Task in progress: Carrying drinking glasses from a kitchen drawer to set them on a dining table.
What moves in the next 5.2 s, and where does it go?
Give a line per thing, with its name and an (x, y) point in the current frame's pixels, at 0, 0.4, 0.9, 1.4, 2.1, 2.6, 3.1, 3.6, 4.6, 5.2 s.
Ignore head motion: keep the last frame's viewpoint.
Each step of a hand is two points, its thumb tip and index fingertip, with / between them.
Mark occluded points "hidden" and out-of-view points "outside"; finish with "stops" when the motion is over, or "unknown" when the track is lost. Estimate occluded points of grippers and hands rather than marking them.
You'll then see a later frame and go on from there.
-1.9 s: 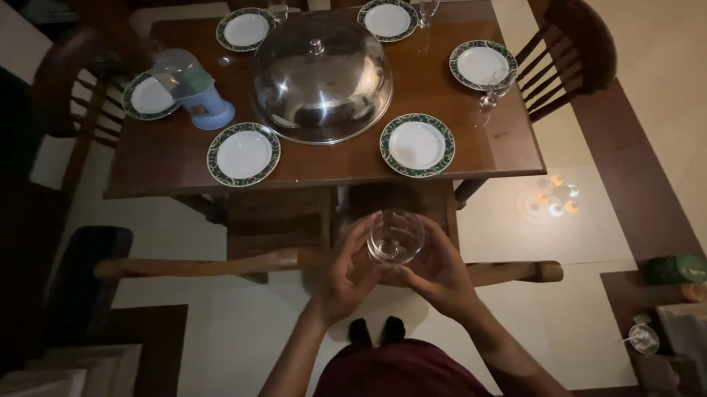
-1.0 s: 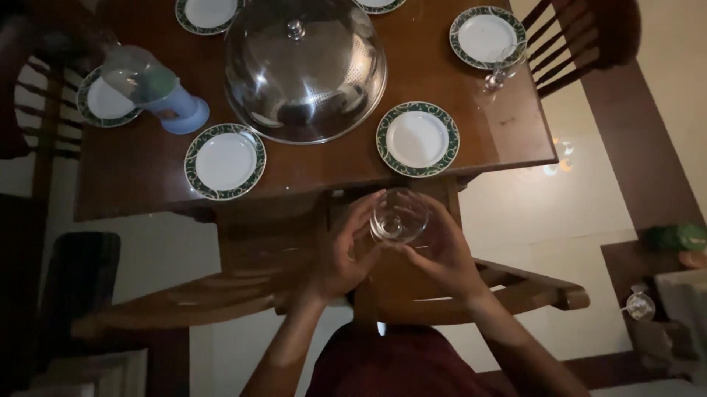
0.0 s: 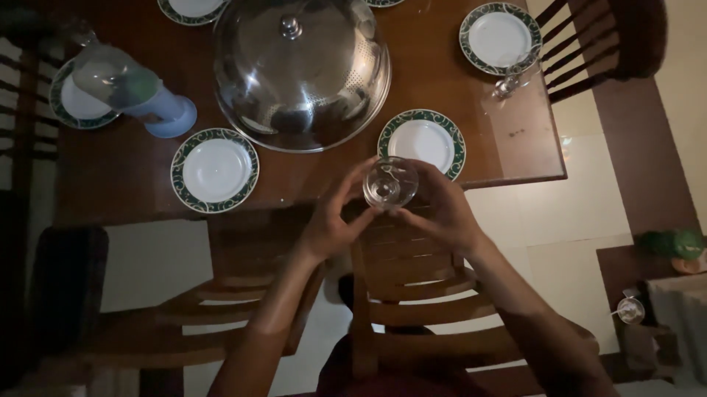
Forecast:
clear stemmed drinking glass: (389, 185) (380, 166) (374, 153) (377, 145) stops
left hand: (378, 211)/(370, 158) (374, 179)/(368, 131) (365, 158)/(363, 115) (372, 149)/(366, 105) (373, 142)/(367, 100) (371, 139)/(365, 99) (372, 139)/(367, 98) (372, 139)/(366, 99) (366, 141)/(354, 100) (381, 141)/(369, 95)
right hand: (398, 213)/(402, 161) (387, 181)/(390, 131) (378, 159)/(383, 115) (382, 146)/(386, 107) (384, 142)/(390, 103) (382, 140)/(389, 102) (380, 137)/(389, 100) (381, 139)/(390, 100) (385, 148)/(400, 103) (420, 146)/(432, 104)

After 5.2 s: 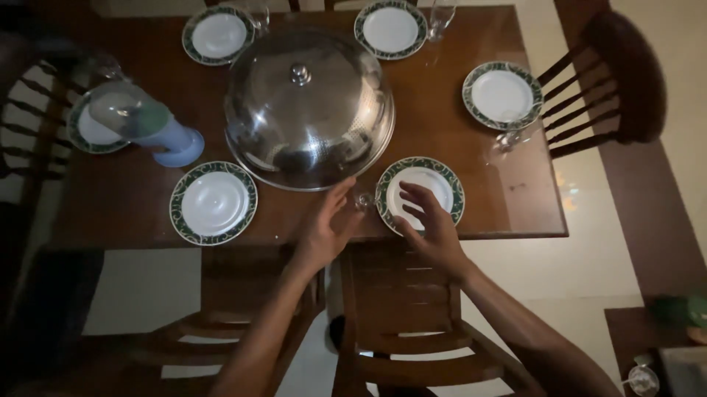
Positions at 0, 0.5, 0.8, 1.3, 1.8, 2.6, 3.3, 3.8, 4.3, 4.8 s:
left hand: (361, 215)/(351, 178) (363, 312)/(348, 273) (366, 339)/(350, 299) (369, 332)/(357, 294) (392, 355)/(391, 312) outside outside outside outside outside
right hand: (395, 220)/(404, 185) (434, 310)/(436, 264) (444, 331)/(447, 286) (444, 330)/(451, 287) (459, 366)/(477, 322) outside outside outside outside outside

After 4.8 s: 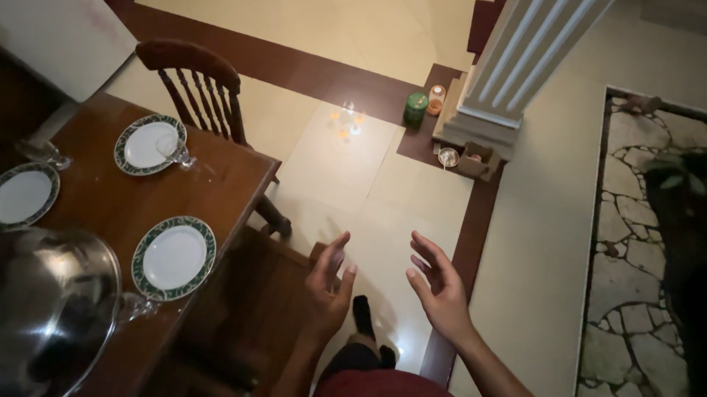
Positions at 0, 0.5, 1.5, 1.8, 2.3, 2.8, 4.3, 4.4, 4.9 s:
left hand: (353, 266)/(345, 235) (358, 178)/(353, 153) (361, 61)/(351, 46) (339, 33)/(329, 18) outside outside outside outside outside
right hand: (409, 272)/(416, 236) (409, 181)/(417, 152) (403, 59)/(404, 39) (377, 27)/(378, 10) outside outside outside outside outside

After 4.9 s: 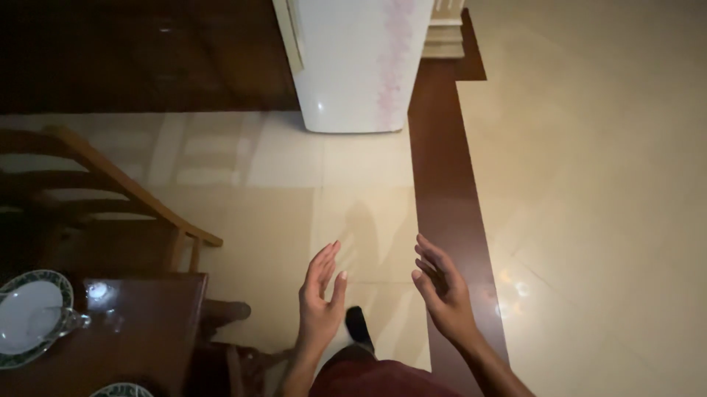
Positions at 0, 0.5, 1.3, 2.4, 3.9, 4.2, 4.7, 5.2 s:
left hand: (343, 274)/(332, 246) (322, 133)/(309, 113) (276, 48)/(257, 36) outside outside outside outside outside
right hand: (416, 273)/(420, 240) (375, 120)/(377, 100) (317, 21)/(308, 4) outside outside outside outside outside

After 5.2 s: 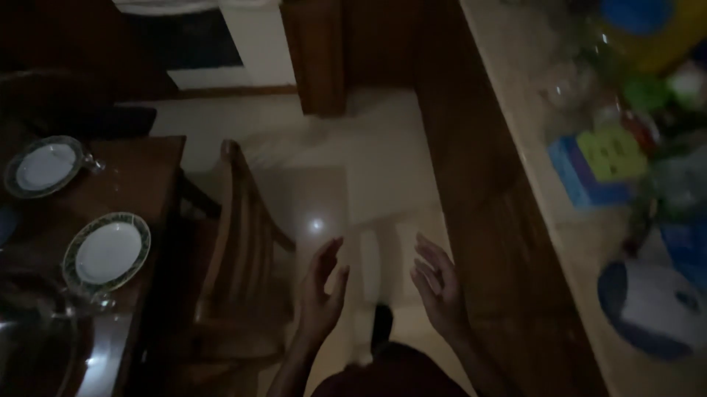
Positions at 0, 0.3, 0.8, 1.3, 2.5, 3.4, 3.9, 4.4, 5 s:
clear stemmed drinking glass: hidden hidden hidden hidden hidden (365, 27) (365, 27) (365, 27) (383, 40)
left hand: (345, 267)/(334, 240) (361, 217)/(351, 191) (365, 140)/(356, 121) (360, 50)/(354, 36) outside outside outside outside (378, 34)/(378, 38)
right hand: (415, 269)/(419, 243) (429, 225)/(433, 201) (425, 141)/(427, 122) (410, 50)/(413, 38) outside outside outside outside (387, 29)/(386, 31)

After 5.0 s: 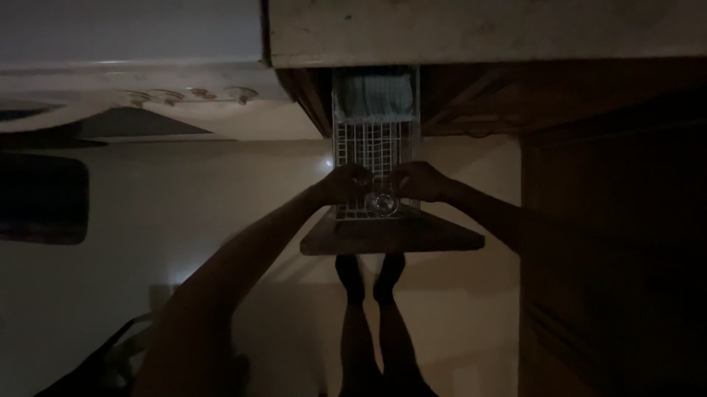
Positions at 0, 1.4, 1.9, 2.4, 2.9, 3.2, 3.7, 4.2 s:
clear stemmed drinking glass: (383, 196) (344, 214) (357, 206) (363, 195) (358, 181) (373, 184) (385, 194) (393, 223)
left hand: (373, 187)/(372, 181) (328, 220)/(329, 228) (334, 209)/(337, 219) (355, 197)/(371, 207) (363, 201)/(342, 161) (380, 218)/(354, 157) (398, 233)/(371, 163) (399, 264)/(377, 196)
right hand: (394, 192)/(389, 184) (352, 200)/(338, 204) (371, 217)/(359, 203) (376, 236)/(369, 219) (388, 233)/(390, 212) (391, 212)/(398, 160) (399, 225)/(407, 170) (408, 254)/(417, 200)

